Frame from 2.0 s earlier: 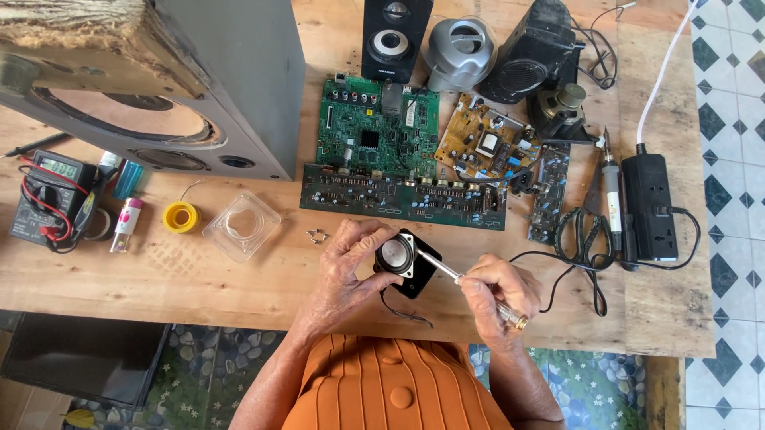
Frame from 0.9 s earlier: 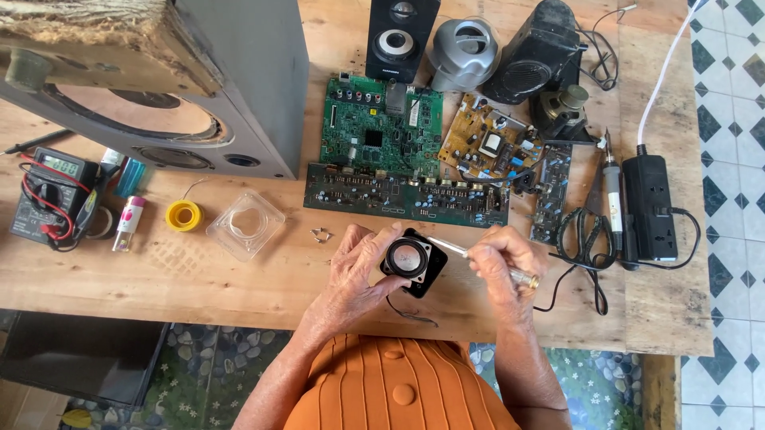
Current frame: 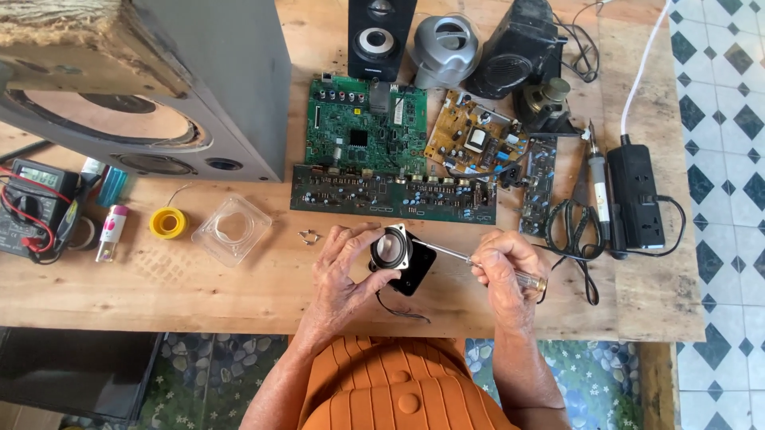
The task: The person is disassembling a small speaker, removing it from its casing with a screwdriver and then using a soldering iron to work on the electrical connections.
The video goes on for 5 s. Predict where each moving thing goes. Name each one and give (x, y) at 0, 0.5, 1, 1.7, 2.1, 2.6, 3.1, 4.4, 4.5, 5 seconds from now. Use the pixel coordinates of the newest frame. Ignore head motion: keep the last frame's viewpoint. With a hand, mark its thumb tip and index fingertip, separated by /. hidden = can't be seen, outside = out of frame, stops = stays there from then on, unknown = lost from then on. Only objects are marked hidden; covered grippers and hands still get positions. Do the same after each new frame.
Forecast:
small round speaker driver: (390, 248) (405, 250) (403, 229) (394, 114) (413, 133) (420, 162) (414, 160) (377, 140) (378, 141) (366, 136)
small black speaker casing: (411, 266) (411, 266) (419, 244) (406, 131) (412, 138) (419, 168) (427, 170) (404, 190) (402, 190) (405, 168)
clear-handled tester screwdriver: (483, 264) (466, 277) (464, 263) (462, 136) (459, 140) (466, 152) (461, 152) (438, 159) (436, 159) (451, 143)
left hand: (402, 269)/(384, 230) (418, 269)/(393, 232) (419, 251)/(388, 214) (415, 136)/(371, 96) (434, 158)/(393, 106) (441, 184)/(397, 121) (427, 190)/(383, 132) (372, 151)/(340, 123) (373, 150)/(342, 124) (360, 141)/(333, 121)
right hand: (485, 250)/(478, 264) (462, 256)/(454, 235) (436, 258)/(429, 225) (430, 120)/(416, 105) (433, 130)/(422, 107) (449, 150)/(434, 126) (452, 150)/(429, 132) (432, 170)/(413, 155) (430, 171)/(412, 157) (436, 156)/(420, 140)

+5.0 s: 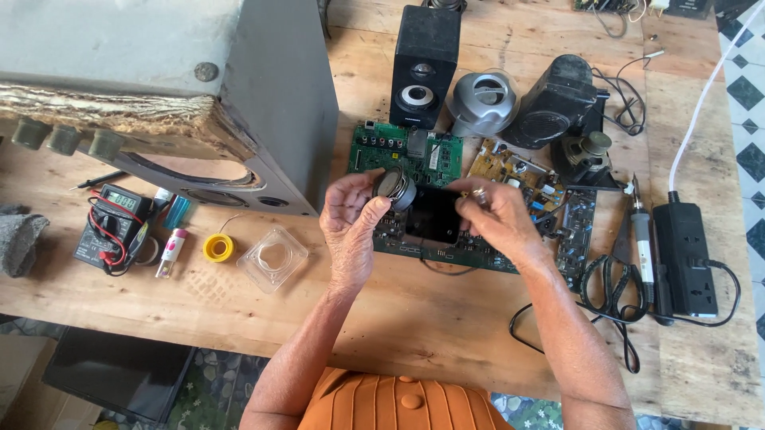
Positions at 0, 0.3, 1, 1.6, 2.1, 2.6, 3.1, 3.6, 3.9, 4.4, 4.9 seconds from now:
small round speaker driver: (396, 189) (392, 181) (405, 188) (412, 193) (414, 189) (403, 198) (408, 203) (412, 215) (409, 217) (405, 223) (406, 224)
small black speaker casing: (433, 216) (443, 191) (430, 208) (433, 201) (427, 198) (425, 190) (428, 197) stops
clear-handled tester screwdriver: (478, 196) (486, 180) (478, 181) (455, 201) (448, 214) (422, 240) (474, 240) (505, 223) (482, 207) (475, 214) (467, 212)
left hand: (390, 193)/(367, 174) (388, 191)/(363, 173) (401, 202)/(381, 181) (418, 213)/(397, 184) (404, 204)/(386, 165) (424, 212)/(388, 171) (418, 227)/(391, 181) (421, 238)/(404, 188) (411, 241)/(401, 192) (407, 247)/(399, 199) (406, 245)/(400, 199)
right hand: (463, 207)/(448, 190) (478, 184)/(464, 167) (464, 185)/(449, 178) (426, 217)/(426, 161) (422, 212)/(428, 166) (409, 217)/(408, 191) (450, 216)/(449, 219) (533, 211)/(502, 203) (466, 217)/(473, 196) (458, 211)/(463, 200) (457, 212)/(461, 205)

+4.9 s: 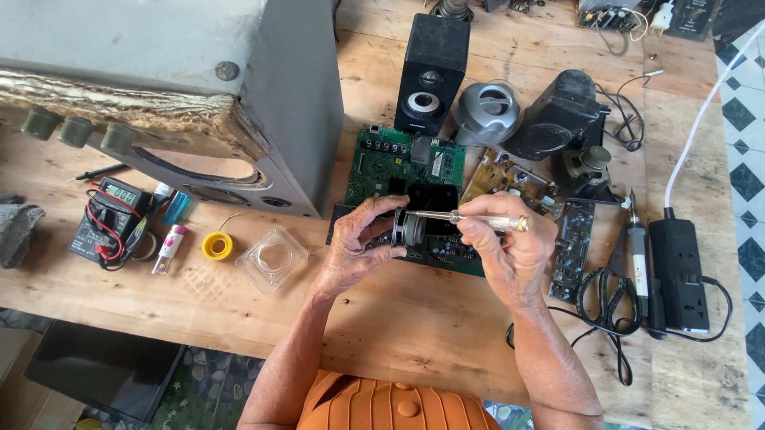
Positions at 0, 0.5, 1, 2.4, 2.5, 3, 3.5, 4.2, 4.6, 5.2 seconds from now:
small round speaker driver: (409, 228) (409, 229) (410, 230) (408, 224) (407, 224) (400, 219) (382, 213) (386, 215) (387, 209) (413, 187)
small black speaker casing: (433, 207) (433, 205) (434, 204) (430, 202) (429, 201) (423, 199) (426, 211) (424, 232) (428, 233) (443, 236)
clear-handled tester screwdriver: (471, 219) (460, 222) (451, 225) (472, 243) (475, 247) (471, 216) (462, 198) (476, 209) (506, 215) (541, 226)
left hand: (408, 250)/(404, 203) (411, 252)/(404, 205) (413, 252)/(408, 206) (413, 246)/(403, 200) (412, 246)/(404, 200) (406, 242)/(395, 195) (383, 234)/(373, 183) (376, 223)/(387, 182) (370, 217)/(389, 180) (387, 188)/(421, 165)
right hand: (461, 218)/(465, 211) (448, 219)/(450, 210) (432, 226)/(436, 215) (468, 235)/(463, 248) (473, 239)/(471, 248) (446, 227)/(442, 210) (440, 212)/(437, 200) (451, 217)/(448, 205) (492, 218)/(480, 207) (531, 230)/(528, 210)

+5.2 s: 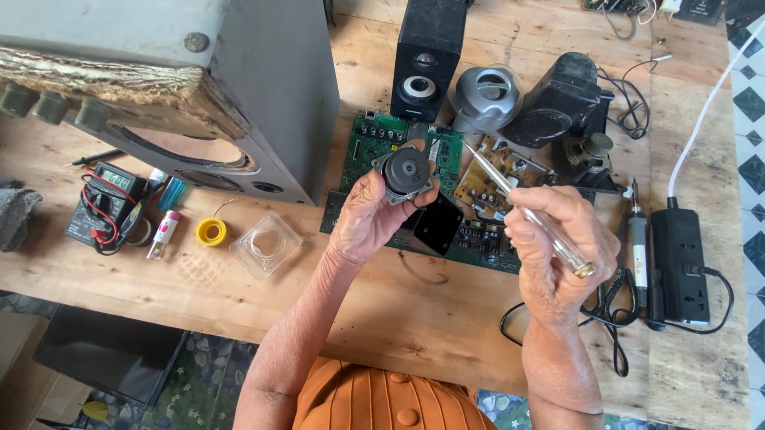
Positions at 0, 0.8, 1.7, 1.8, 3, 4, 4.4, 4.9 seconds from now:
small round speaker driver: (405, 173) (381, 204) (376, 221) (375, 222) (391, 219) (391, 213) stops
small black speaker casing: (435, 223) (409, 254) (410, 263) (410, 263) (413, 267) (428, 264) stops
clear-handled tester screwdriver: (531, 211) (484, 219) (465, 225) (465, 225) (484, 238) (473, 309) stops
left hand: (378, 174)/(414, 151) (348, 190)/(404, 177) (352, 192)/(416, 202) (353, 192)/(417, 201) (362, 199)/(410, 190) (362, 215)/(388, 189) (355, 214)/(382, 183) (365, 217)/(392, 194)
right hand: (519, 215)/(518, 196) (476, 217)/(478, 213) (449, 223)/(455, 216) (449, 222)/(454, 217) (469, 235)/(479, 230) (473, 324)/(465, 315) (645, 291)/(640, 288) (621, 263)/(650, 265)

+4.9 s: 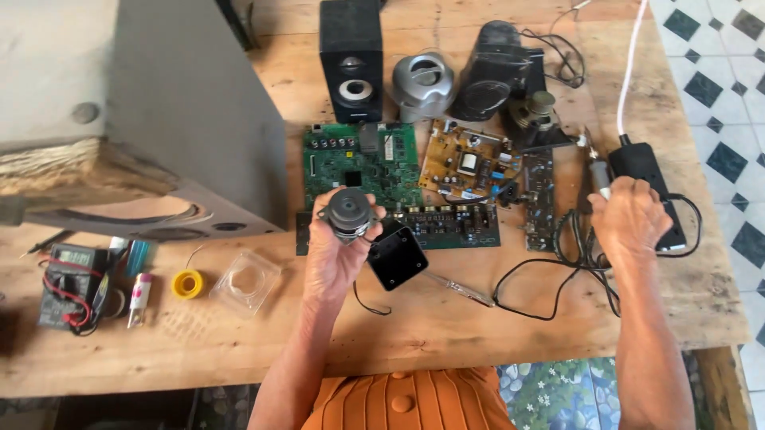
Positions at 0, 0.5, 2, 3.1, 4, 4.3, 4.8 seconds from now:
small round speaker driver: (349, 213) (348, 206) (346, 203) (362, 195) (350, 193) stops
small black speaker casing: (397, 257) (393, 252) (382, 250) (381, 255) (390, 256) stops
grey and white soldering iron: (604, 188) (641, 172) (501, 169) (526, 199) (475, 206) (467, 219) (466, 224)
left hand: (321, 225)/(344, 195) (319, 217)/(347, 185) (310, 214)/(343, 178) (332, 202)/(358, 171) (317, 198)/(351, 171) stops
right hand: (591, 205)/(619, 201) (643, 191)/(655, 175) (513, 166)/(505, 150) (515, 213)/(511, 182) (426, 220)/(432, 193) (413, 231)/(420, 202) (403, 226)/(410, 210)

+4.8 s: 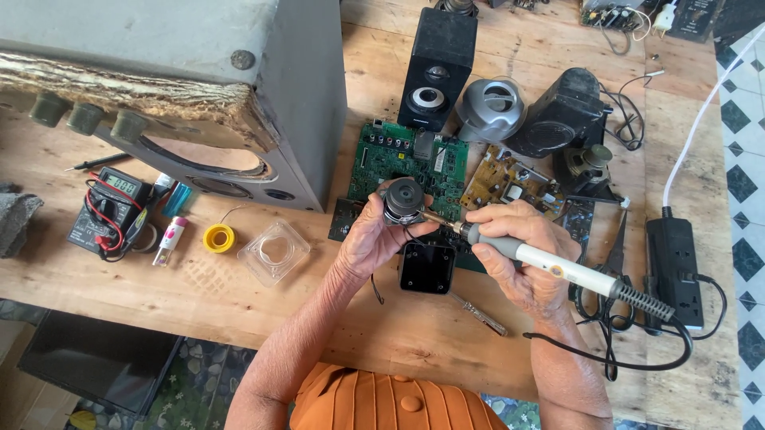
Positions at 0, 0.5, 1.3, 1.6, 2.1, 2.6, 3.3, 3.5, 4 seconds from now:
grey and white soldering iron: (534, 256) (534, 247) (527, 247) (518, 258) stops
right hand: (472, 242)/(481, 230) (475, 234)/(482, 225) (466, 234)/(473, 224) (457, 242)/(466, 231) stops

